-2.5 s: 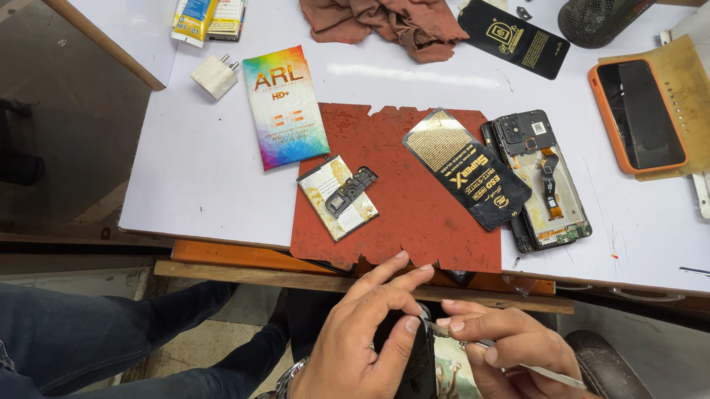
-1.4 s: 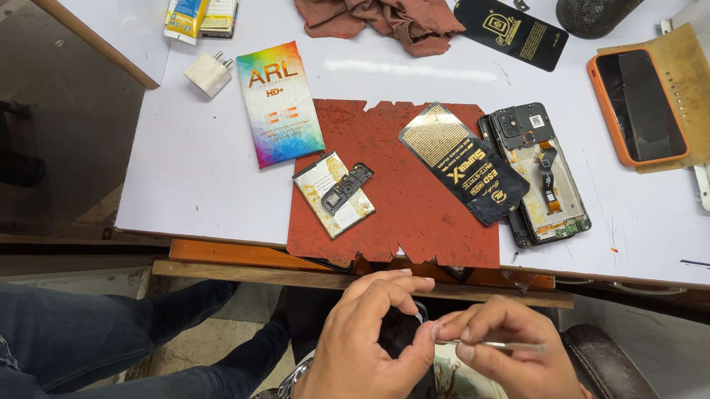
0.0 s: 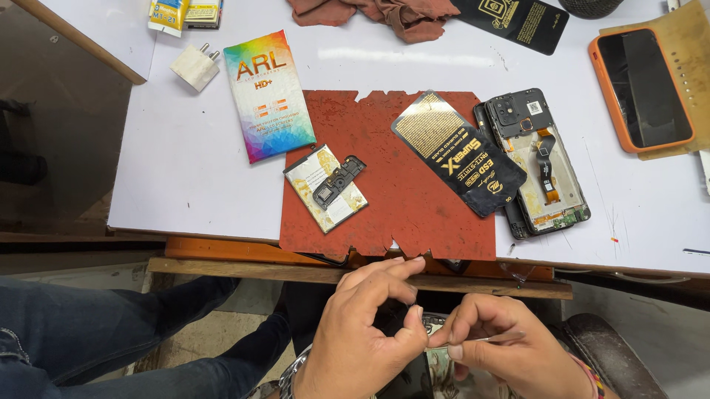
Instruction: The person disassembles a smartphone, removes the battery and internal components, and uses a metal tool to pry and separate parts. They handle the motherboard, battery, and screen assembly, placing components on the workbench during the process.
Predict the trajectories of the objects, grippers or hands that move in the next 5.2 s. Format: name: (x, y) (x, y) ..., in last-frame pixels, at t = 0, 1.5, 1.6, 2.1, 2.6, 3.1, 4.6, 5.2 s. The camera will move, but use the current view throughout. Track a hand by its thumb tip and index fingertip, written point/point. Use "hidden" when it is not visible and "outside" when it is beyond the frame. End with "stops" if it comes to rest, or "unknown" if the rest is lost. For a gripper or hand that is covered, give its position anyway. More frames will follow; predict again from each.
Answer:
phone mid-frame chassis: (417, 360) (397, 241) (396, 243) (401, 247) (403, 258) (412, 271) (406, 265) (402, 265)
blue-backed screen assembly: hidden (397, 252) (396, 253) (403, 262) (410, 278) (423, 299) (390, 301) (384, 298)
thin metal pry tool: (483, 340) (514, 290) (509, 293) (496, 308) (519, 312) hidden (495, 296) (476, 283)
left hand: (419, 318)/(408, 300) (358, 227)/(337, 240) (360, 230)/(339, 242) (372, 243)/(345, 263) (393, 259)/(360, 284) (423, 293)/(384, 306) (421, 280)/(369, 282) (407, 286)/(363, 235)
right hand: (459, 346)/(461, 340) (484, 288)/(506, 293) (476, 288)/(497, 293) (476, 300)/(499, 307) (477, 304)/(496, 306) (478, 273)/(492, 266) (450, 297)/(475, 288) (447, 292)/(469, 284)

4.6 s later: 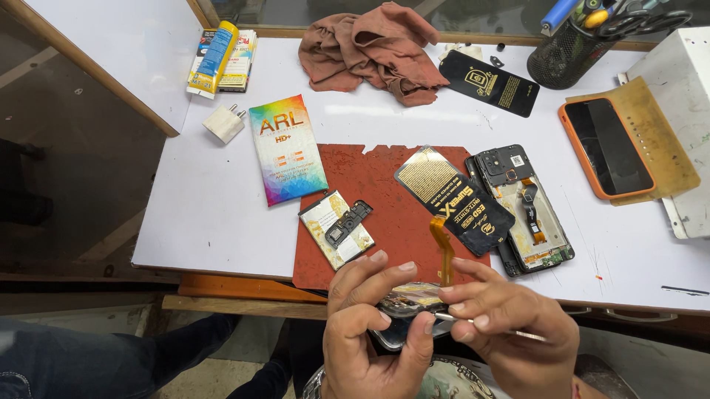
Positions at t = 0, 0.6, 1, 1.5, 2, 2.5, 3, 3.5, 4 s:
phone mid-frame chassis: (413, 299) (409, 300) (405, 299) (406, 298) (398, 294) (383, 282) (356, 277) (362, 280) (436, 289)
blue-backed screen assembly: (399, 334) (394, 331) (389, 330) (391, 330) (401, 321) (383, 303) (364, 295) (372, 301) (452, 319)
thin metal pry tool: (494, 327) (475, 315) (432, 322) (435, 320) (440, 325) (473, 305) (499, 290) (457, 218) (457, 218)
black and gold Super X screen protector: (454, 201) (454, 201) (454, 201) (454, 201) (454, 201) (454, 201) (454, 201) (455, 185) (455, 186)
left hand: (427, 313)/(381, 314) (415, 319)/(377, 270) (407, 318)/(371, 265) (418, 321)/(381, 267) (376, 315)/(378, 263) (337, 291)/(344, 259) (293, 284)/(290, 268) (300, 288)/(295, 274) (374, 336)/(363, 290)
right hand: (453, 331)/(476, 321) (450, 326)/(470, 318) (443, 342)/(469, 327) (442, 344)/(463, 329) (437, 334)/(460, 330) (452, 324)/(468, 316) (520, 300)/(518, 292) (465, 269)/(477, 248) (505, 298)/(489, 222)

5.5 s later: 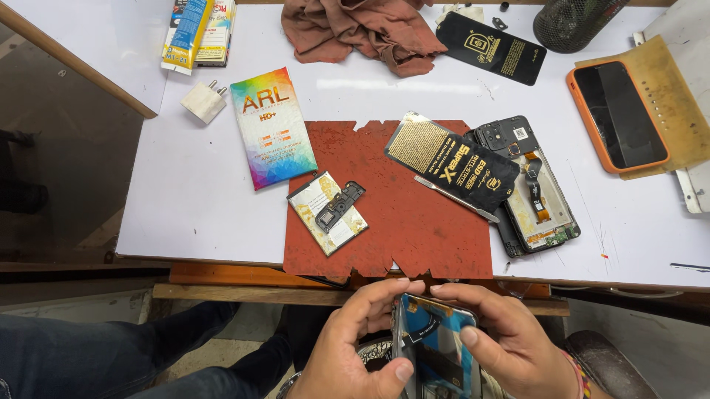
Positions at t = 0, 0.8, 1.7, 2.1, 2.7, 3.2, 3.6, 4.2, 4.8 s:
phone mid-frame chassis: (399, 346) (399, 354) (419, 345) (417, 352) (372, 349) (321, 330) (246, 319) (300, 329) (333, 344)
blue-backed screen assembly: (442, 349) (455, 332) (463, 347) (459, 351) (491, 337) (522, 314) (562, 292) (495, 198) (480, 205)
left hand: (407, 355)/(407, 283) (367, 336)/(399, 269) (427, 357)/(434, 289) (432, 391)/(429, 315) (332, 325)/(348, 287) (228, 319)/(264, 277) (128, 337)/(176, 284) (209, 314)/(240, 269) (258, 327)/(289, 284)
right hand: (467, 333)/(438, 297) (478, 280)/(450, 266) (457, 305)/(440, 291) (459, 315)/(441, 305) (525, 295)/(504, 282) (610, 275)/(582, 261) (662, 265)/(623, 255) (551, 190)/(568, 150) (403, 353)/(391, 325)

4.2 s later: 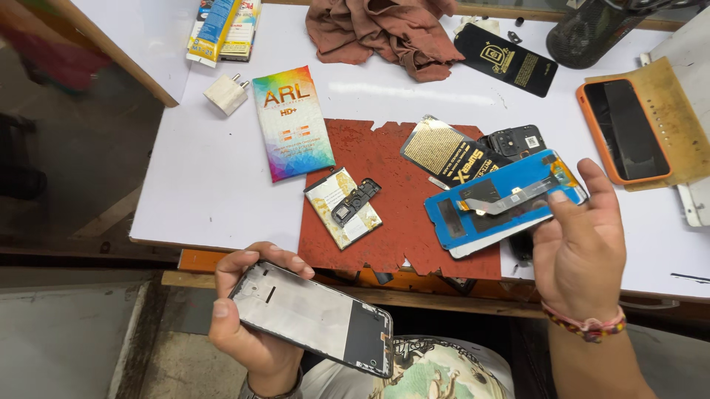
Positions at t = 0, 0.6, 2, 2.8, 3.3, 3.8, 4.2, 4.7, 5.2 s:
phone mid-frame chassis: (313, 319) (343, 336) (369, 339) (436, 314) (446, 317) (443, 316) (441, 318) (433, 323) (433, 347)
left hand: (227, 299)/(257, 257) (275, 313)/(304, 274) (310, 318)/(350, 254) (373, 293)/(396, 252) (383, 283)/(400, 262) (388, 289)/(400, 269) (382, 290)/(391, 263) (377, 296)/(384, 264) (401, 313)/(413, 295)
right hand: (560, 196)/(577, 159) (409, 350)/(398, 322) (409, 334)/(395, 336) (439, 309)/(414, 345) (438, 304)/(417, 353) (437, 302)/(414, 355) (439, 297)/(413, 352) (436, 312)/(404, 326) (443, 330)/(445, 310)

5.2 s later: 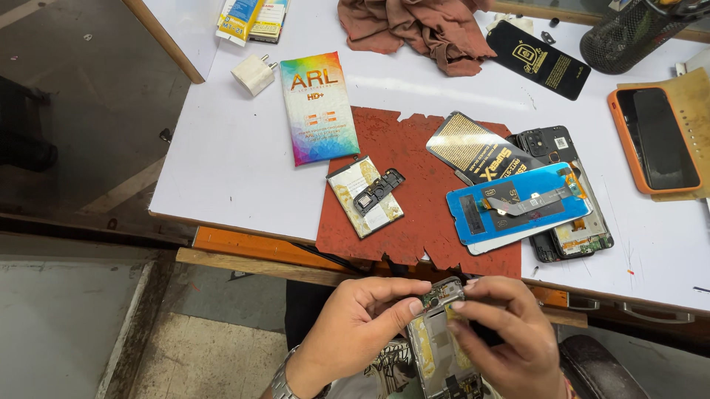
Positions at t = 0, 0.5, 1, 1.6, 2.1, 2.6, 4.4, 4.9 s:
left hand: (416, 308)/(428, 291) (426, 317)/(442, 299) (434, 320)/(453, 293) (434, 323)/(453, 286) (439, 318)/(453, 288) (438, 312)/(453, 288) (405, 296)/(414, 281) (412, 310)/(420, 293)
right hand: (456, 328)/(460, 308) (443, 329)/(446, 310) (452, 325)/(459, 308) (453, 323)/(459, 308) (455, 323)/(459, 307) (471, 313)/(469, 289) unknown

